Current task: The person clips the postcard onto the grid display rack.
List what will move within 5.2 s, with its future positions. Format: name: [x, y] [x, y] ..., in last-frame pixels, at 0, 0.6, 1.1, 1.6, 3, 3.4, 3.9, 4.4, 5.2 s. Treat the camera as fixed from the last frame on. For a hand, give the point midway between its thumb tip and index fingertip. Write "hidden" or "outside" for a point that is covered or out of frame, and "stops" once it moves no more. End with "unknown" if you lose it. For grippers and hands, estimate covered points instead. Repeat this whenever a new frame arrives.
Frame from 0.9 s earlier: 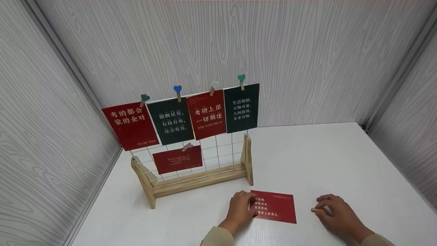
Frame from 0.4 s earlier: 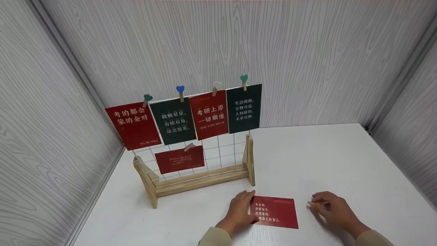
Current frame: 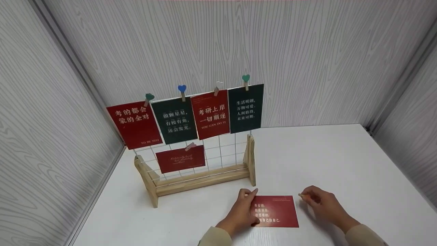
red postcard with white text: [274, 211] [268, 205] [253, 198] [240, 189] [230, 172] [230, 166] [228, 159] [226, 156] [226, 153]
small wooden clip: [303, 195] [289, 192] [277, 184] [264, 178] [244, 150] [242, 145] [243, 140] [242, 139] [237, 140]
left hand: [255, 199] [248, 193] [233, 186] [220, 179] [210, 164] [209, 158] [208, 151] [208, 147] [208, 145]
right hand: [298, 193] [284, 188] [272, 181] [262, 175] [242, 148] [242, 142] [242, 135] [241, 134] [237, 136]

